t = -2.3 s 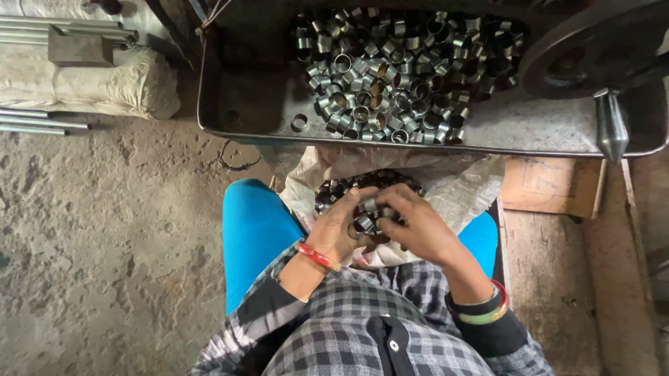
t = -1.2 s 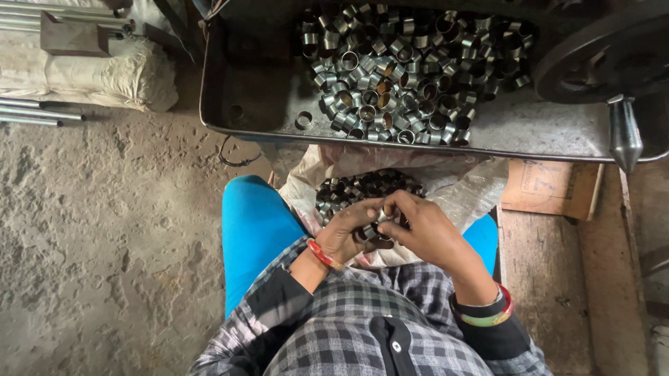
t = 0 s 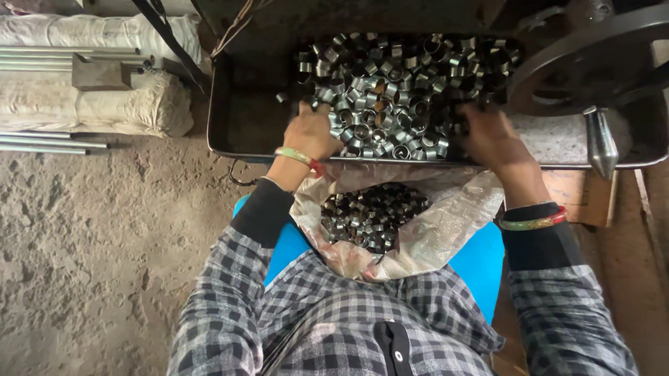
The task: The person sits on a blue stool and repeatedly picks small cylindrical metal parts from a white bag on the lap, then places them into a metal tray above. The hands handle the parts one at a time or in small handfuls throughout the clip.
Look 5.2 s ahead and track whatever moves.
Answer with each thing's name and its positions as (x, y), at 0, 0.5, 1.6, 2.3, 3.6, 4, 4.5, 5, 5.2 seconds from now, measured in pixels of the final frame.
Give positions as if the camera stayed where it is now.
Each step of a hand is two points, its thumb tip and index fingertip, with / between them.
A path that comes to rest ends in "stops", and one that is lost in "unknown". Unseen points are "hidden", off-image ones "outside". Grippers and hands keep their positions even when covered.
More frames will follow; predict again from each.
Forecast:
handful of metal rings: hidden (525, 146) (470, 235) (458, 240) (403, 233) (391, 251) hidden hidden hidden
handful of metal rings: hidden (319, 111) (317, 116) (354, 180) (371, 249) (366, 242) hidden hidden hidden
left hand: (336, 144)/(321, 111) (337, 150)/(331, 110) (305, 122)/(306, 81) (344, 188)/(356, 144) (363, 221)/(386, 225) (379, 250)/(383, 241) (347, 203)/(351, 189) (319, 119)/(296, 80) (320, 111)/(302, 75)
right hand: (462, 138)/(465, 109) (526, 132)/(517, 121) (477, 226)/(457, 208) (462, 231)/(442, 216) (403, 237)/(394, 204) (393, 251)/(385, 223) (478, 174)/(485, 161) (427, 147)/(456, 106) (439, 143)/(453, 106)

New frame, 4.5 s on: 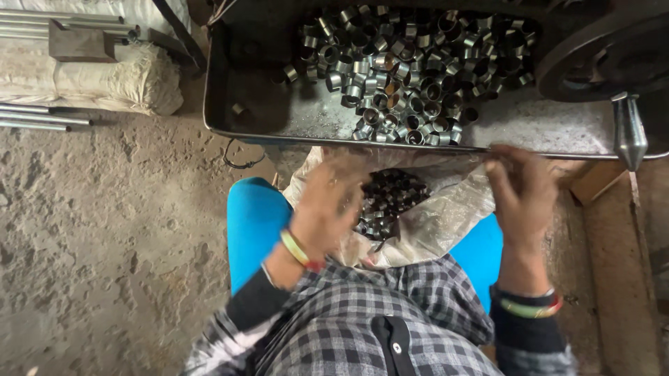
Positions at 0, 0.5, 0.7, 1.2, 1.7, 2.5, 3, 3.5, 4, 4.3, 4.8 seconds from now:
handful of metal rings: hidden hidden hidden (511, 115) (458, 197) (430, 213) (446, 206) hidden hidden hidden hidden
handful of metal rings: hidden hidden hidden hidden (318, 78) (383, 219) (371, 220) hidden hidden hidden hidden
handful of metal rings: hidden hidden hidden hidden hidden hidden hidden hidden (478, 104) (514, 107) (449, 181)
handful of metal rings: hidden hidden hidden hidden hidden hidden hidden hidden (348, 81) (349, 84) (388, 197)
left hand: (356, 194)/(360, 180) (324, 106)/(301, 63) (326, 97)/(307, 58) (320, 95)/(314, 62) (328, 82)/(317, 57) (372, 200)/(387, 195) (389, 213)/(393, 199) (359, 120)/(359, 88) (347, 109)/(363, 86) (349, 92)/(351, 75) (382, 200)/(397, 179)
right hand: (489, 167)/(497, 154) (436, 139)/(466, 97) (447, 134)/(462, 96) (519, 99)/(511, 96) (491, 192)/(460, 179) (423, 213)/(412, 196) (431, 204)/(430, 186) (442, 136)/(441, 106) (472, 103)/(477, 85) (541, 90)/(530, 80) (466, 184)/(453, 168)

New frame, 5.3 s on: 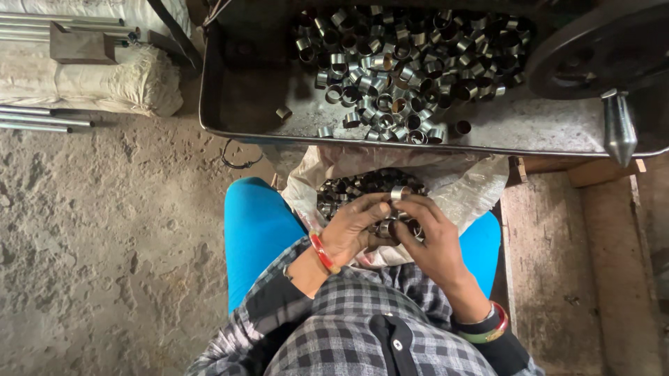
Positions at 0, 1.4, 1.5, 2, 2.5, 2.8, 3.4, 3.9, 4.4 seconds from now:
handful of metal rings: (402, 207) (416, 219) (416, 218) (408, 203) hidden hidden hidden hidden hidden
handful of metal rings: hidden hidden hidden hidden hidden hidden (331, 100) (379, 196) hidden
handful of metal rings: hidden hidden hidden hidden hidden hidden (466, 203) (426, 219) hidden
left hand: (384, 207)/(394, 201) (348, 213)/(349, 194) (350, 202)/(355, 191) (315, 125)/(308, 108) (363, 128)/(346, 74) (355, 119)/(352, 75) (322, 86)/(328, 85) (371, 197)/(377, 193) (357, 221)/(354, 216)
right hand: (399, 224)/(400, 202) (460, 199)/(415, 194) (460, 198)/(414, 194) (401, 209)/(403, 188) (461, 132)/(476, 105) (446, 129)/(459, 101) (481, 201)/(469, 187) (442, 219)/(424, 203) (431, 189)/(436, 165)

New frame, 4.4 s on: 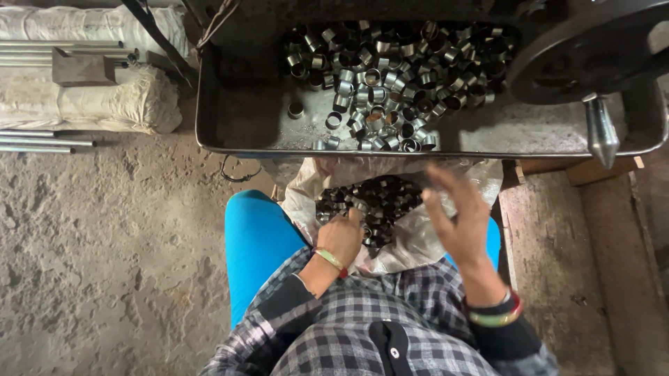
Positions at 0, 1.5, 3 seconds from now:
left hand: (357, 228)/(354, 222) (387, 225)/(398, 224) (375, 226)/(388, 232)
right hand: (426, 194)/(431, 170) (406, 221)/(412, 197) (457, 217)/(447, 210)

